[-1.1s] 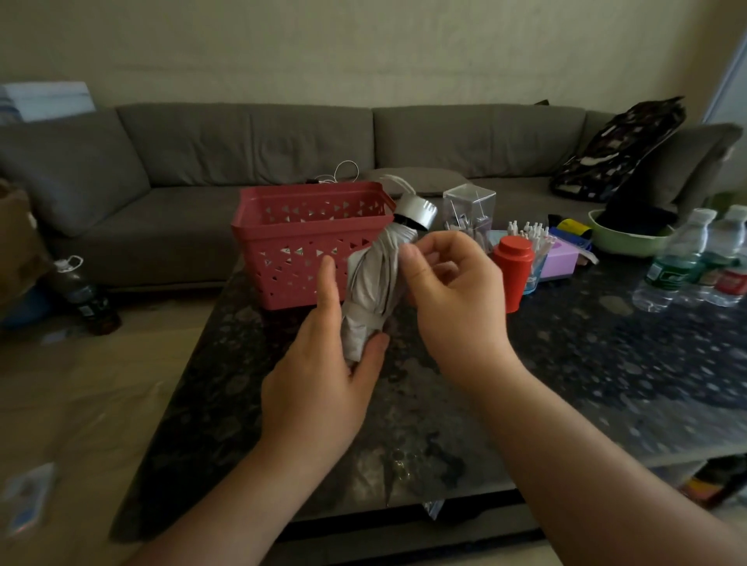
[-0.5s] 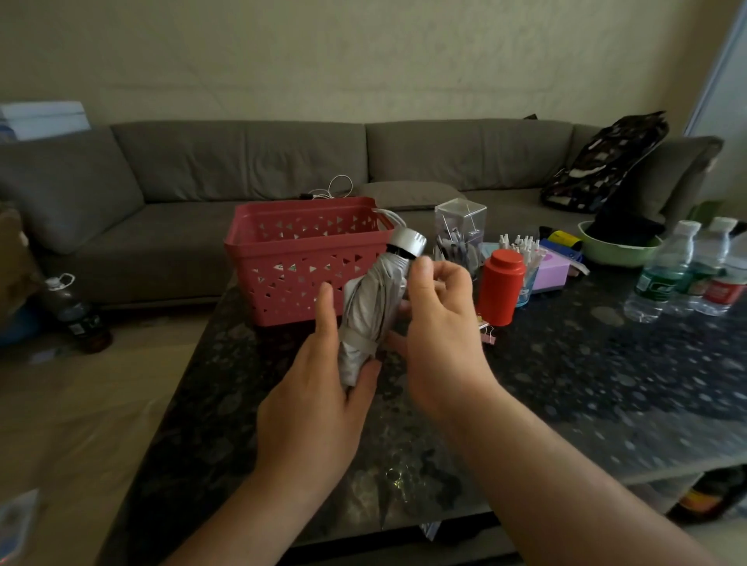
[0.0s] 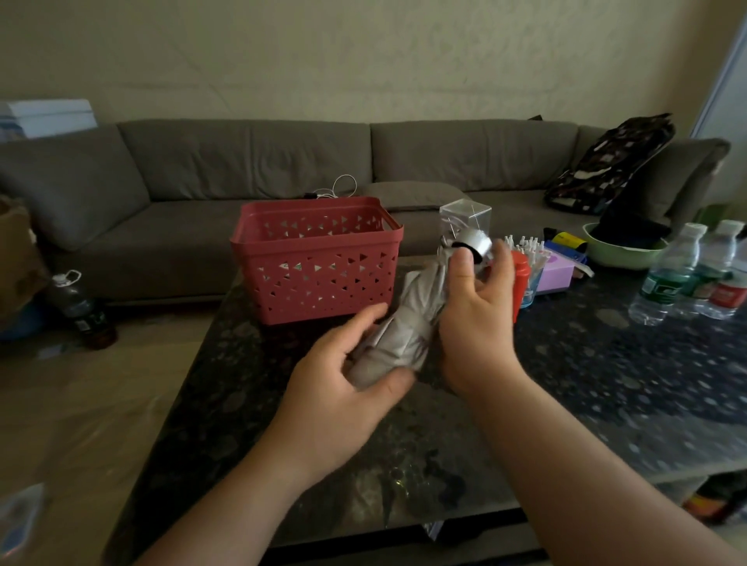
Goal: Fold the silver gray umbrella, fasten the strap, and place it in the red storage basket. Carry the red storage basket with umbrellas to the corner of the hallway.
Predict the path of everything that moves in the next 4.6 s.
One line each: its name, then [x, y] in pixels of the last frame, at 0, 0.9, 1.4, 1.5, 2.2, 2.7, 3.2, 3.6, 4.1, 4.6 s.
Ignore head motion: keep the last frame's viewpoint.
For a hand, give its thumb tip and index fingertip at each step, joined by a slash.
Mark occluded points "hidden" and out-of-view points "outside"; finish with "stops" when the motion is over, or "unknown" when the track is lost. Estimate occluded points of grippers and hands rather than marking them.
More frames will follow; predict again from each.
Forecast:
silver gray folding umbrella: [416, 313] [327, 251] [316, 228] [316, 239] [323, 237] [315, 212] [288, 78] outside outside hidden
red storage basket: [319, 259] [319, 259] [319, 259] [319, 259] [317, 214] [312, 203] [276, 39] outside outside hidden
left hand: [411, 371]/[388, 301] [255, 239]/[255, 225] [283, 226]/[286, 220] [286, 236]/[286, 232] [250, 224]/[235, 216] [232, 217]/[228, 232] [159, 67]/[157, 101] outside unknown
right hand: [456, 251]/[486, 235] [392, 232]/[407, 229] [359, 223]/[358, 226] [357, 236]/[358, 240] [383, 211]/[385, 199] [378, 206]/[388, 214] [368, 53]/[382, 75] outside outside unknown

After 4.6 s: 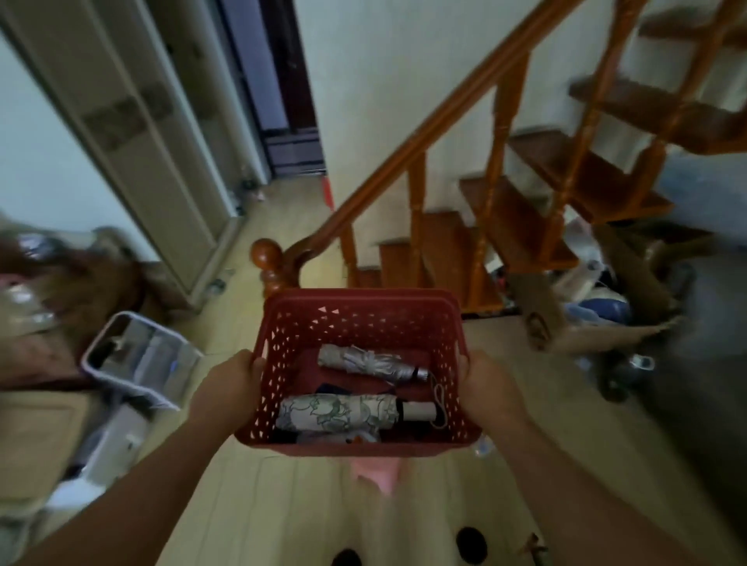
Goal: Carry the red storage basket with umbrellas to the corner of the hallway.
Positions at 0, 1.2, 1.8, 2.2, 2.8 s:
silver gray folding umbrella: [371, 364] [117, 254] [163, 179] [195, 142] [228, 110]
red storage basket: [362, 372] [123, 256] [164, 179] [194, 139] [228, 111]
left hand: [260, 354]/[256, 376] [41, 256]/[44, 264] [115, 175]/[115, 184] [159, 136]/[161, 142] [197, 108]/[198, 114]
right hand: [462, 351]/[462, 363] [179, 222]/[185, 232] [206, 161]/[208, 169] [225, 126]/[226, 133] [250, 96]/[251, 101]

